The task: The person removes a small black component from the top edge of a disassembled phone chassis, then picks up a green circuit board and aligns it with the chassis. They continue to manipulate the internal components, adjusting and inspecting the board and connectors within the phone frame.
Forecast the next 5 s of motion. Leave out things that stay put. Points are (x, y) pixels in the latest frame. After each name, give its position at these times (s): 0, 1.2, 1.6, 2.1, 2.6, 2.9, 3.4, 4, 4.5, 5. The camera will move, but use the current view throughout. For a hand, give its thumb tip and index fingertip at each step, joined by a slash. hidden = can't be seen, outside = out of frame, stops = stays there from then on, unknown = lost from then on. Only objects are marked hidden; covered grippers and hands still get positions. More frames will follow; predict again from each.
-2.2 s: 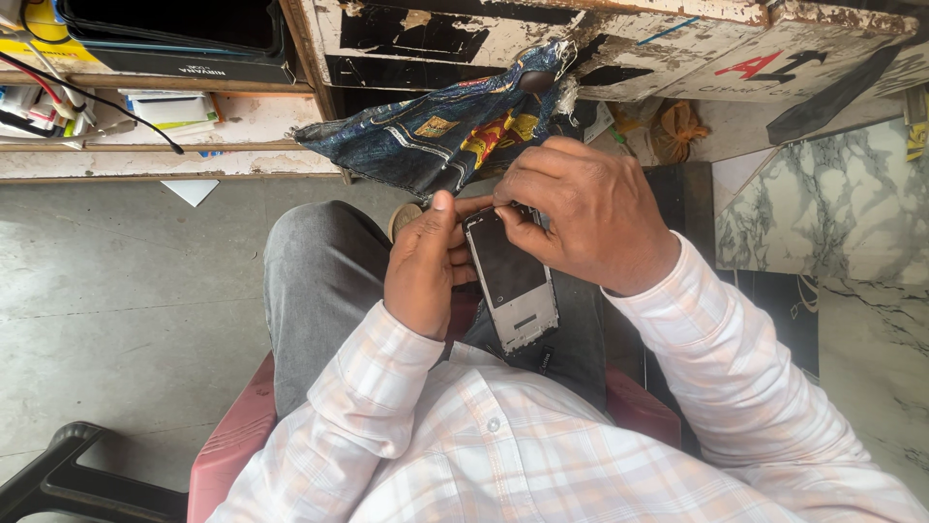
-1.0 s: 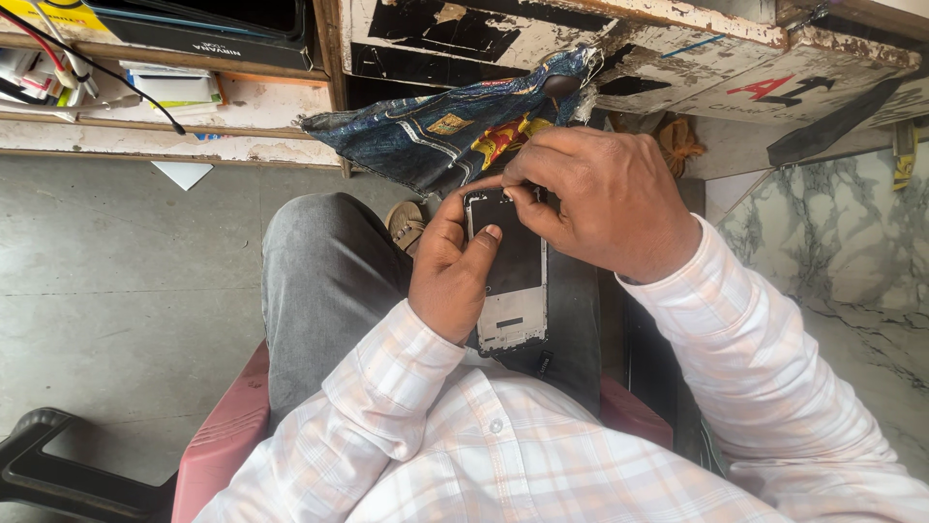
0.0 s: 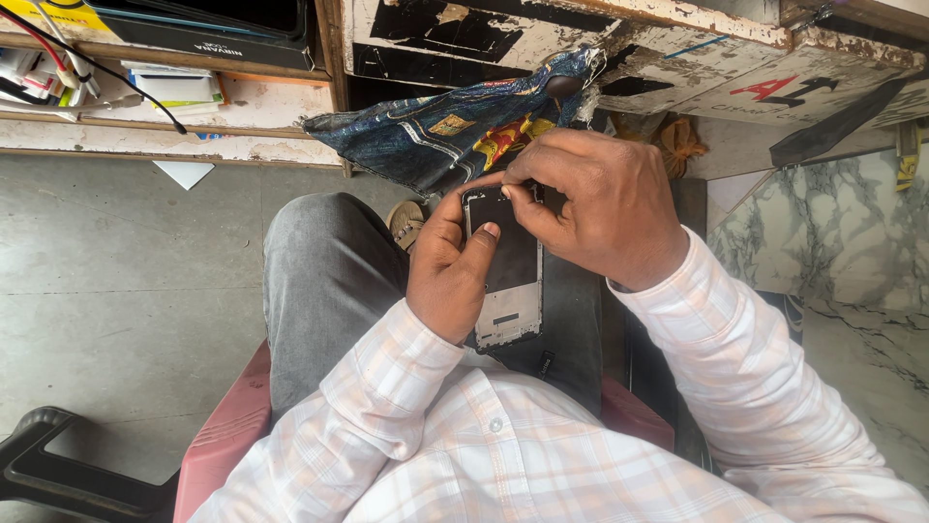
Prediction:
left hand: (495, 226)/(503, 181) (489, 211)/(500, 195) (483, 211)/(497, 196) (486, 211)/(496, 197) (494, 215)/(506, 201) stops
right hand: (508, 188)/(518, 175) (502, 202)/(511, 189) (505, 208)/(508, 190) (513, 207)/(519, 188) (514, 207)/(521, 191) (515, 205)/(520, 190) (514, 206)/(520, 191) (511, 203)/(526, 192) (509, 205)/(524, 194) (507, 205)/(515, 192)

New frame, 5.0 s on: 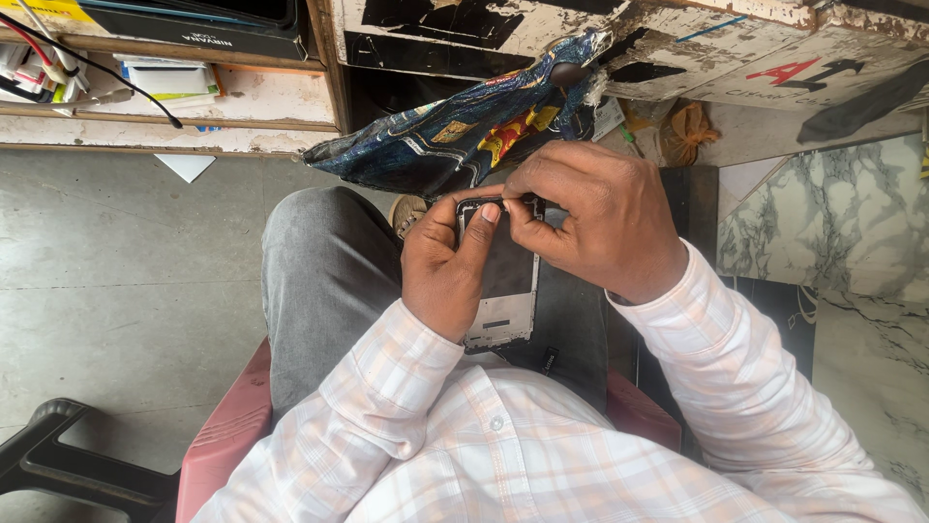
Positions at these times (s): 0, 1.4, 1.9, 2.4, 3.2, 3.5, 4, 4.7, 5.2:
left hand: (494, 210)/(506, 195) (496, 209)/(509, 194) (491, 210)/(504, 195) (492, 213)/(502, 198) (510, 223)/(520, 210) (508, 223)/(517, 210) stops
right hand: (508, 202)/(517, 188) (507, 200)/(515, 190) (506, 201)/(517, 186) (542, 198)/(532, 179) (540, 208)/(532, 195) (538, 210)/(531, 197) (536, 211)/(531, 200) (528, 212)/(524, 199) (522, 207)/(521, 199)

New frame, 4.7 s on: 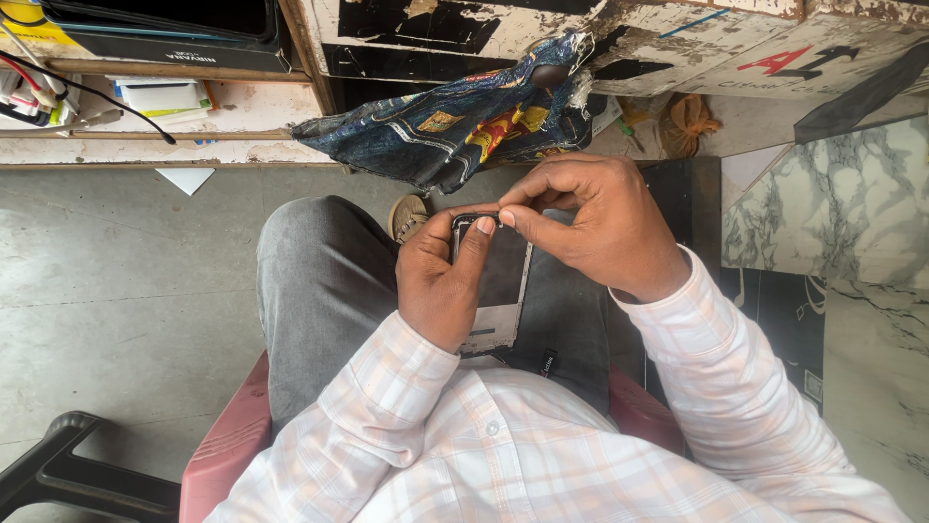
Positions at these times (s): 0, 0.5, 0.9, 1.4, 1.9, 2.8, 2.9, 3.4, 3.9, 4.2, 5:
phone chassis: (489, 282) (487, 283) (485, 283) (483, 285) (483, 285) (485, 287) (486, 287) (484, 286) (471, 264) (491, 256) (436, 266)
left hand: (488, 223)/(497, 213) (487, 223)/(496, 214) (484, 218)/(494, 210) (479, 218)/(491, 212) (478, 217)/(490, 211) (455, 225)/(487, 217) (446, 220)/(478, 216) (468, 231)/(484, 211) (442, 213)/(450, 185) (364, 211)/(448, 178) (328, 242)/(430, 192)
right hand: (510, 216)/(505, 203) (504, 211)/(503, 203) (505, 204)/(500, 200) (502, 206)/(500, 202) (499, 212)/(496, 205) (498, 214)/(497, 206) (499, 214)/(498, 206) (503, 190)/(495, 191) (500, 289)/(501, 225) (523, 277)/(524, 215) outside

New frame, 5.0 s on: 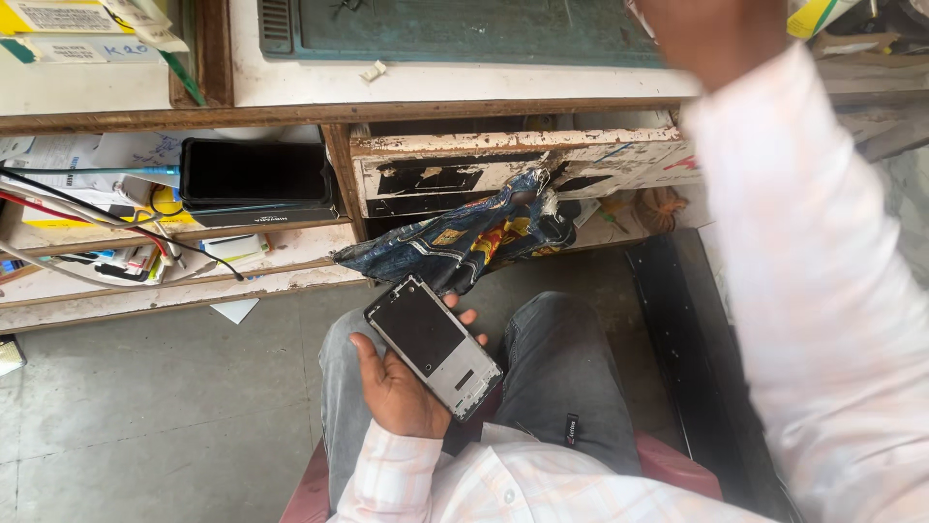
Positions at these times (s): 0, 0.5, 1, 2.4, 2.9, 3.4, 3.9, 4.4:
phone chassis: (434, 347) (419, 348) (411, 350) (526, 328) (532, 316) (466, 290) (443, 297) (444, 299)
green-backed phone screen with flex cable: hidden hidden hidden (542, 374) (548, 395) (655, 331) (589, 290) (574, 296)
left hand: (347, 337)/(424, 289) (342, 334)/(420, 292) (326, 339)/(411, 285) (557, 429)/(567, 304) (560, 436)/(587, 297) (395, 288)/(487, 221) (387, 295)/(444, 244) (413, 328)/(423, 238)
right hand: (629, 34)/(628, 58) (617, 80)/(619, 58) unknown

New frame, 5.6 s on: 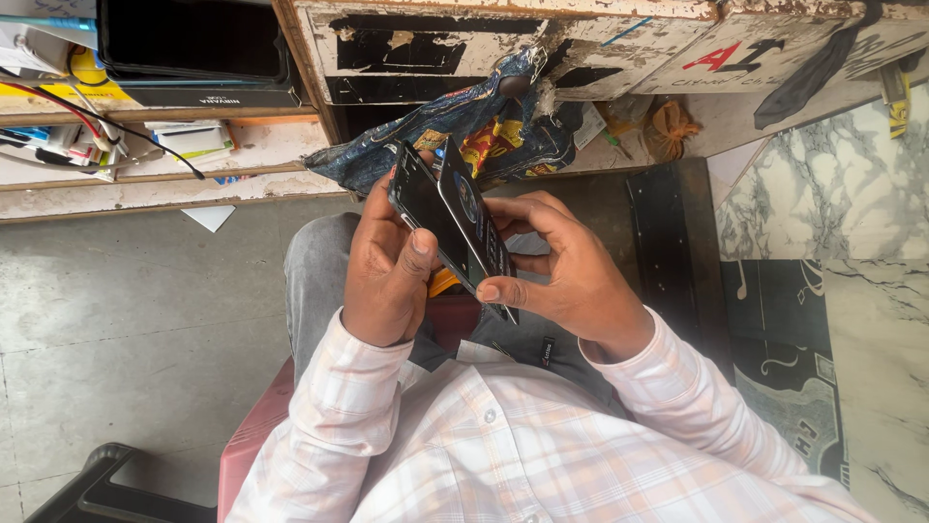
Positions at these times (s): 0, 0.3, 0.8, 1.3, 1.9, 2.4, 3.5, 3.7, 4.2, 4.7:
phone chassis: (440, 232) (438, 235) (444, 242) (452, 236) (450, 231) (449, 236) (447, 244) (444, 243) (459, 261) (476, 275)
green-backed phone screen with flex cable: (475, 222) (467, 224) (461, 227) (458, 231) (456, 228) (452, 233) (450, 239) (446, 239) (460, 253) (477, 267)
left hand: (424, 238)/(422, 162) (421, 239)/(422, 161) (428, 239)/(429, 162) (432, 238)/(432, 164) (434, 250)/(430, 170) (439, 267)/(430, 172) (419, 221)/(400, 183) (412, 222)/(397, 183) (407, 269)/(390, 182) (411, 276)/(416, 241)
right hand: (481, 295)/(480, 207) (475, 296)/(474, 206) (470, 300)/(469, 211) (468, 307)/(465, 217) (466, 310)/(465, 215) (463, 319)/(459, 219) (483, 288)/(466, 233) (491, 287)/(467, 231) (515, 288)/(493, 240) (541, 297)/(506, 255)

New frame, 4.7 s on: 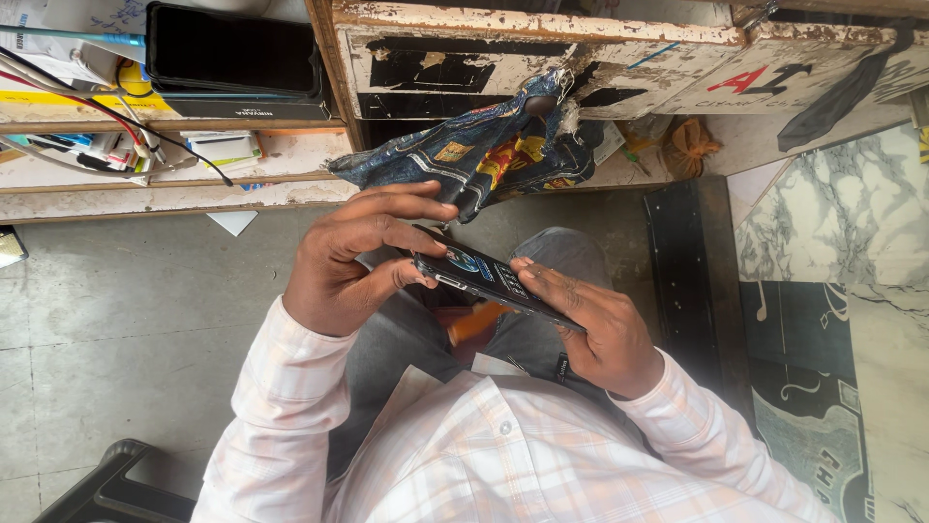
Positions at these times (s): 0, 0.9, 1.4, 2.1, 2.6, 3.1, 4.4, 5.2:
phone chassis: (493, 286) (484, 301) (460, 316) (525, 313) (531, 275) (508, 288) (509, 274) (511, 289)
green-backed phone screen with flex cable: (495, 279) (485, 295) (464, 308) (525, 305) hidden hidden (509, 276) (510, 299)
left hand: (432, 285)/(438, 251) (419, 284)/(424, 268) (374, 299)/(388, 274) (453, 316)/(440, 284) (434, 282)/(466, 212) (451, 289)/(462, 268) (422, 261)/(430, 240) (433, 288)/(436, 276)
right hand: (556, 312)/(523, 268) (547, 338)/(527, 296) (529, 357)/(536, 321) (573, 331)/(580, 308) (588, 282)/(566, 269) (577, 277)/(533, 265) (572, 299)/(561, 311) (577, 308)/(583, 281)

